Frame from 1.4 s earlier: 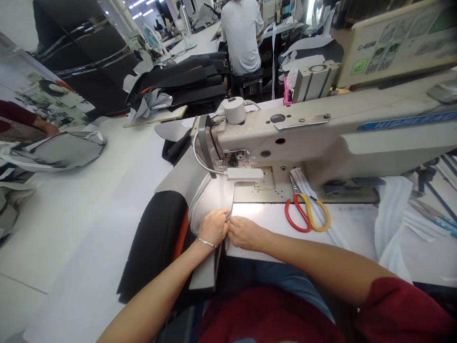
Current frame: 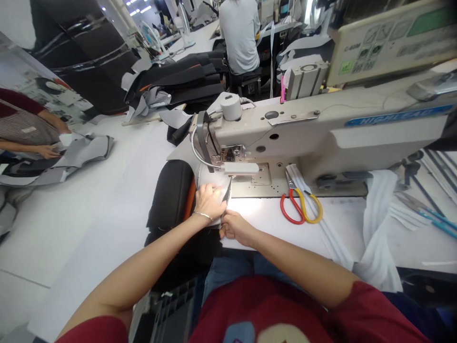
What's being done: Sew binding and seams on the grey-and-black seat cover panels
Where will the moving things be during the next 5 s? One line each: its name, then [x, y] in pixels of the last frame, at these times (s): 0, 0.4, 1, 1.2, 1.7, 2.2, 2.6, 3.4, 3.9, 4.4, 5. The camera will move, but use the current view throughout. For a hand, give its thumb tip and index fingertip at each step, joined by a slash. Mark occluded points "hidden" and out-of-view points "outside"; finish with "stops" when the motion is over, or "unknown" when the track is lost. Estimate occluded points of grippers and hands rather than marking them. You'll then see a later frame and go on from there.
grey-and-black seat cover with orange stripe: [187, 191] [190, 192] [190, 193] [190, 194] [189, 192] [188, 191] [191, 185] [189, 179] stops
left hand: [224, 202]/[222, 190] [218, 211]/[220, 197] [222, 203]/[224, 201] [222, 203]/[227, 201] [224, 203]/[224, 203] [224, 202]/[226, 203] [226, 191]/[228, 188] [221, 187]/[226, 184] [225, 188]/[228, 187] [229, 189]/[229, 192] [224, 194]/[228, 194]
right hand: [223, 224]/[218, 220] [225, 225]/[222, 220] [224, 224]/[221, 221] [222, 227]/[219, 220] [231, 218]/[228, 219] [228, 214]/[223, 214] [230, 203]/[228, 203] [222, 208]/[223, 209] [224, 208]/[225, 210] [222, 217]/[217, 210] [213, 216]/[212, 208]

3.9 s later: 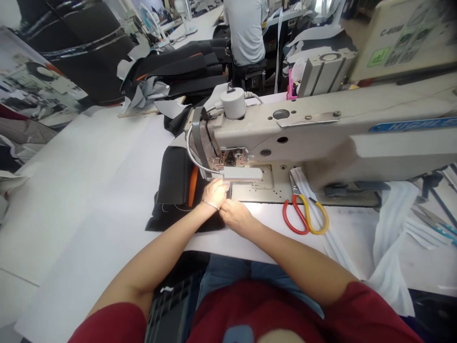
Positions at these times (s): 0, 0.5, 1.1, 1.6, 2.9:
grey-and-black seat cover with orange stripe: [187, 177] [187, 176] [185, 177] [186, 175] [186, 155]
left hand: [224, 190]/[227, 189] [228, 193]/[228, 195] [223, 198]/[226, 197] [222, 202]/[226, 200] [221, 181]/[226, 179]
right hand: [222, 212]/[223, 214] [219, 223]/[214, 214] [210, 221]/[209, 212] [212, 222]/[210, 212] [219, 200]/[213, 196]

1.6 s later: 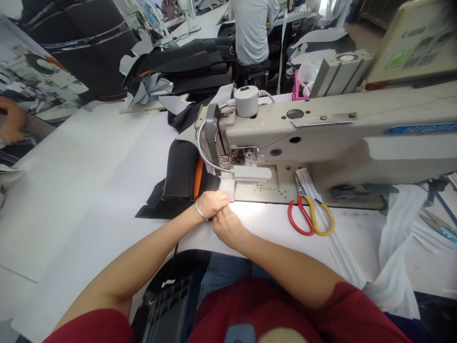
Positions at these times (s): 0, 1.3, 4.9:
grey-and-black seat cover with orange stripe: [191, 173] [189, 154] [130, 235]
left hand: [227, 201]/[231, 200] [225, 180]/[230, 179] [230, 184]/[231, 184]
right hand: [216, 221]/[214, 211] [224, 199]/[217, 195] [226, 208]/[219, 206]

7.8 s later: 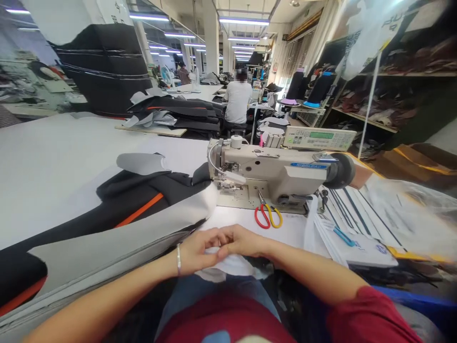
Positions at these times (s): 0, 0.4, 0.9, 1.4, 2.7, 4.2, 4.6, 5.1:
grey-and-black seat cover with orange stripe: [132, 219] [132, 219] [132, 219] [117, 224] [140, 210] [131, 205] [136, 203] [138, 214]
white binding strip: [228, 264] [213, 237] [223, 225] [231, 221] [219, 226] [221, 230] [220, 236] [218, 227]
left hand: [224, 258]/[224, 249] [183, 244]/[176, 245] [217, 212]/[219, 216] [224, 201]/[223, 200] [212, 198]/[218, 196] [207, 198]/[207, 199] [205, 200]/[210, 198] [205, 209]/[208, 211]
right hand: [219, 258]/[218, 246] [239, 232]/[242, 235] [228, 211]/[223, 202] [237, 195]/[231, 197] [221, 201]/[217, 197] [215, 205]/[212, 204] [197, 203]/[197, 198] [229, 207]/[222, 205]

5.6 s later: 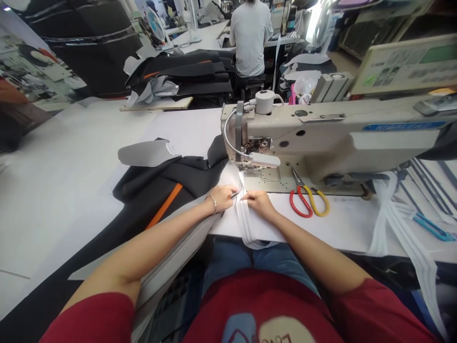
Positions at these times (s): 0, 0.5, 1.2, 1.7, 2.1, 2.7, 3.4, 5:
grey-and-black seat cover with orange stripe: [161, 214] [159, 214] [164, 211] [169, 213] [170, 209] [171, 211] [171, 214] [180, 207]
left hand: [230, 200]/[229, 205] [232, 209]/[234, 207] [238, 202]/[236, 203] [241, 186]/[241, 187] [239, 191]/[238, 188] [234, 194]/[235, 194] [236, 201]/[238, 199] [240, 189]/[241, 181]
right hand: [247, 201]/[241, 202] [245, 197]/[241, 195] [239, 198]/[238, 202] [243, 183]/[241, 186] [252, 193]/[243, 189] [241, 199]/[239, 200] [241, 188]/[241, 191] [248, 177]/[243, 178]

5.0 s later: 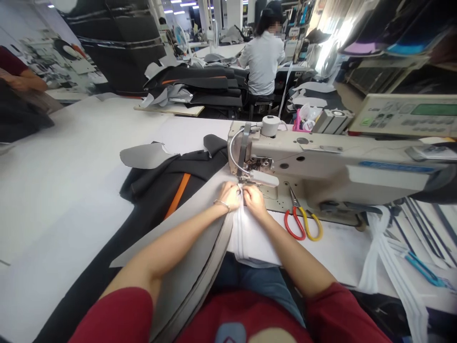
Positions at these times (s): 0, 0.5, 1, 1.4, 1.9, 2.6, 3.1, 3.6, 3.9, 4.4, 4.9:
grey-and-black seat cover with orange stripe: [175, 212] [176, 222] [181, 221] [183, 189] [172, 194] [164, 188] [171, 187] [180, 196] [179, 203] [173, 202] [172, 207]
white binding strip: [240, 231] [240, 246] [238, 244] [237, 242] [238, 246] [239, 245] [239, 245] [239, 245] [239, 245] [241, 228] [241, 232]
left hand: [237, 202]/[238, 194] [225, 198]/[225, 187] [197, 195]/[195, 183] [217, 157]/[216, 155] [227, 208]/[231, 195] [217, 188]/[220, 190] [221, 190]/[224, 191] [228, 201]/[234, 203] [230, 206]/[236, 207] stops
right hand: [246, 191]/[241, 191] [223, 194]/[222, 195] unknown

